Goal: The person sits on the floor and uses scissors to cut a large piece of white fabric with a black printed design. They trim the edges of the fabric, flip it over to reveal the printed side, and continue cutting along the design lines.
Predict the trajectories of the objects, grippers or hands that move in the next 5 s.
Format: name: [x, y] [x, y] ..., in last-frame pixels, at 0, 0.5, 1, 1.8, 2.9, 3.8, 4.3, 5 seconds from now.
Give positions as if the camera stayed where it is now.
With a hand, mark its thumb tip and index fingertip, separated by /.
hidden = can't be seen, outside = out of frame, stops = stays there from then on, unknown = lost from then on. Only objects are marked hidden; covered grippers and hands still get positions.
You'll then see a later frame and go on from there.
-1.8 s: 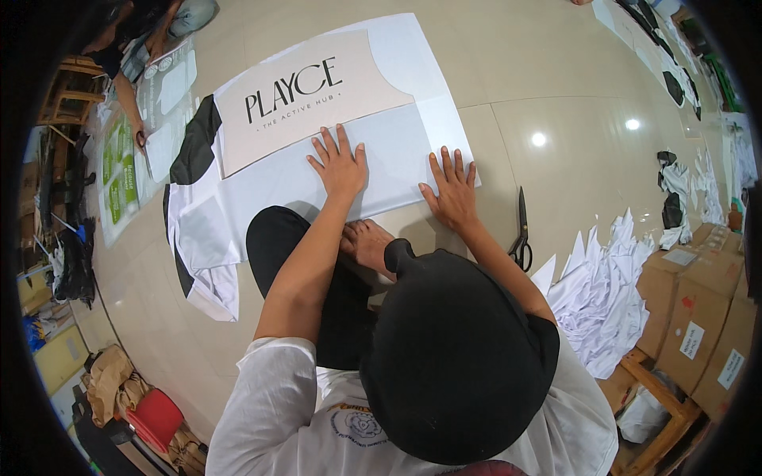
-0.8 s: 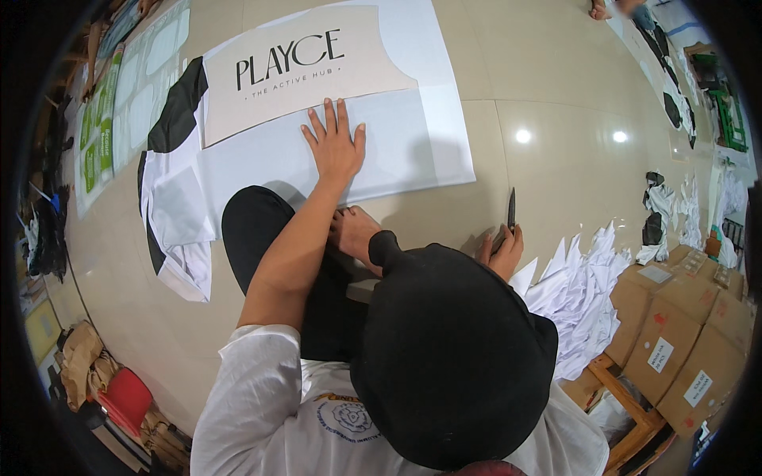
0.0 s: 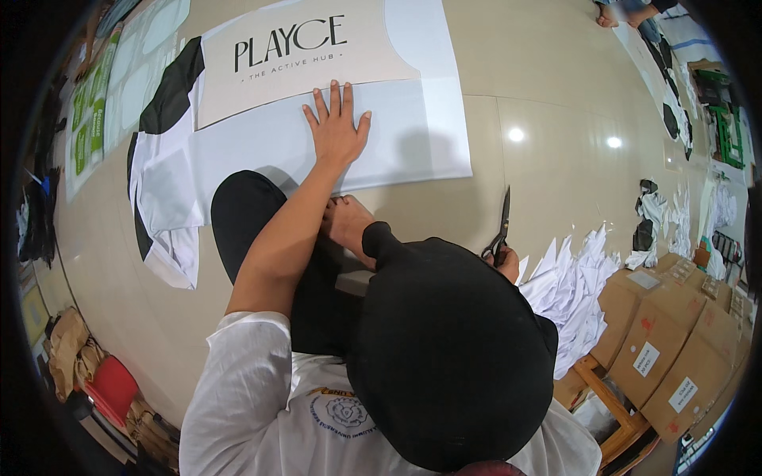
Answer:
black scissors: [502, 233] [487, 224] [442, 223] [437, 211] [437, 212] [438, 201] [437, 202] [437, 194]
left hand: [367, 114]/[345, 85] [367, 114]/[346, 85] [346, 108]/[319, 86] unknown
right hand: [490, 257]/[501, 250] [485, 246]/[476, 249] [438, 250]/[438, 262] [430, 231]/[432, 246] [429, 233]/[432, 246] [430, 218]/[435, 232] [430, 222]/[434, 235] [428, 209]/[431, 221]

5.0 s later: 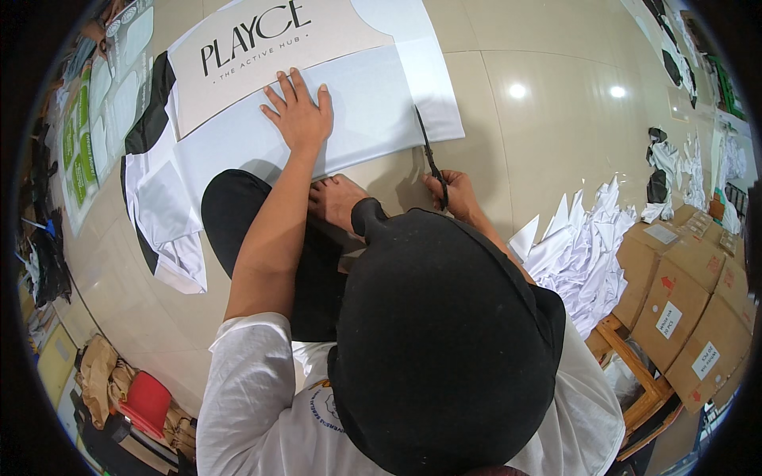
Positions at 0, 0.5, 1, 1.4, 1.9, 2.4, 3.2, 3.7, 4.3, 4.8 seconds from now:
black scissors: [431, 159] [430, 153] [427, 143] [427, 141] [426, 135] [424, 124] [421, 114] [419, 112] [417, 105] [413, 94]
right hand: [424, 176]/[430, 189] [424, 172]/[431, 186] [420, 162]/[427, 175] [420, 160]/[427, 172] [417, 150]/[425, 162] [415, 138]/[424, 153] [412, 126]/[422, 142] [409, 125]/[420, 140] [407, 116]/[417, 131] [405, 105]/[414, 119]

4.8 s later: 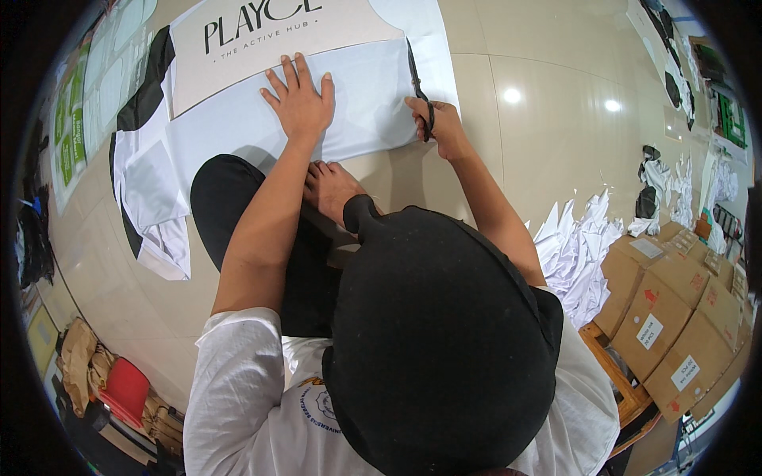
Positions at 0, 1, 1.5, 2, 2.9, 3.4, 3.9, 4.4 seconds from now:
black scissors: [418, 90] [417, 87] [417, 79] [418, 74] [450, 50] [452, 51] [449, 48] [442, 47]
right hand: [408, 101]/[416, 116] [406, 98]/[415, 111] [405, 88]/[414, 103] [413, 84]/[421, 100] [460, 63]/[478, 69] [465, 66]/[477, 70] [462, 60]/[475, 68] [453, 59]/[465, 65]

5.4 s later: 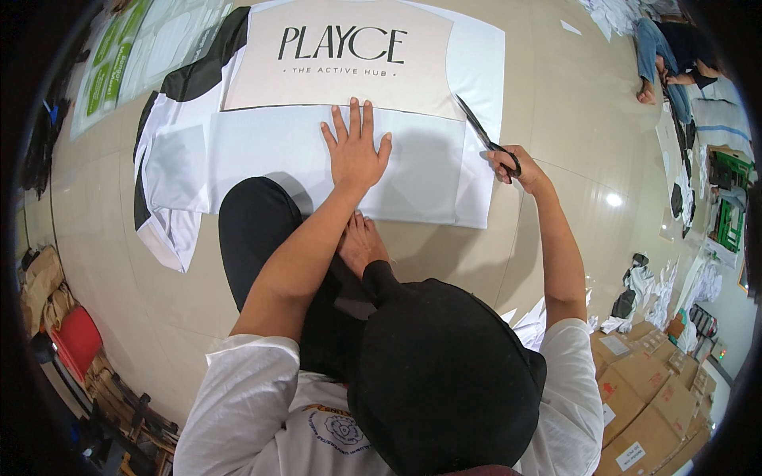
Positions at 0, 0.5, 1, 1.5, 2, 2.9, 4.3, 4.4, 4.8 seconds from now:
black scissors: [487, 140] [482, 137] [478, 139] [471, 130] [469, 130] [461, 122] [452, 110] stops
right hand: [486, 154]/[501, 166] [478, 151]/[492, 161] [473, 156]/[487, 165] [467, 145]/[478, 157] [462, 145]/[472, 155] [455, 134]/[461, 149] [442, 120]/[447, 137] stops

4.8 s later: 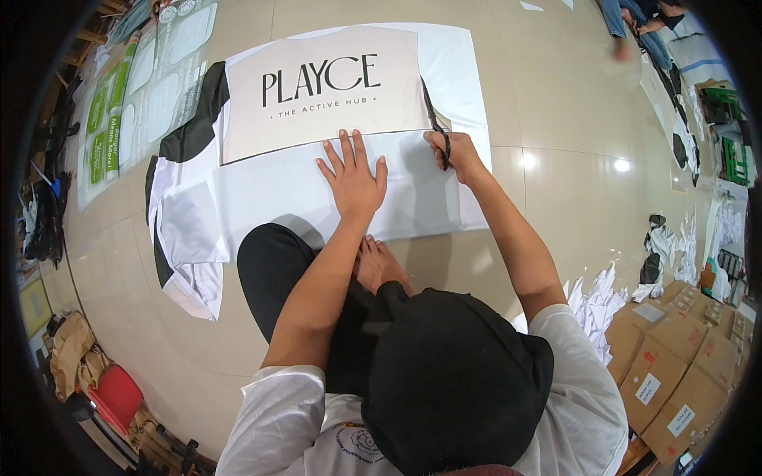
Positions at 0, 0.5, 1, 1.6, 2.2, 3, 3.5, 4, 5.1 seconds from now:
black scissors: [435, 123] [430, 112] [428, 111] [427, 101] [423, 92] [421, 82] [420, 82] [418, 74] [417, 65]
right hand: [426, 135]/[436, 147] [421, 123]/[430, 138] [419, 125]/[428, 137] [414, 111]/[425, 127] [411, 103]/[418, 118] [410, 92]/[417, 106] [410, 93]/[416, 105] [408, 84]/[415, 96] [406, 73]/[415, 82]

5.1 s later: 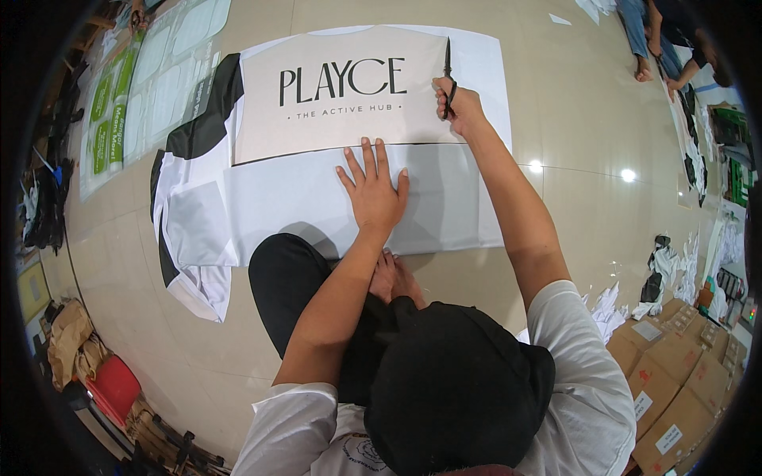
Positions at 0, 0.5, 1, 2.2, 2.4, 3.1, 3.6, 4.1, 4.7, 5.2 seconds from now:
black scissors: [449, 76] [449, 66] [458, 52] [586, 361] [586, 361] [568, 349] stops
white fabric with PLAYCE print: [342, 149] [342, 149] [342, 149] [342, 149] [342, 149] [320, 143] [315, 148] [339, 142] [375, 148] [417, 64]
white fabric offcut strip: [493, 109] [493, 109] [493, 109] [571, 319] [575, 311] stops
right hand: [432, 81]/[442, 91] [436, 68]/[444, 81] [443, 53]/[450, 63] [535, 321]/[531, 330] [529, 318]/[528, 329] [529, 317]/[532, 313] [452, 226]/[466, 216] [523, 189]/[524, 181] [583, 149]/[575, 143] [704, 163]/[697, 146]

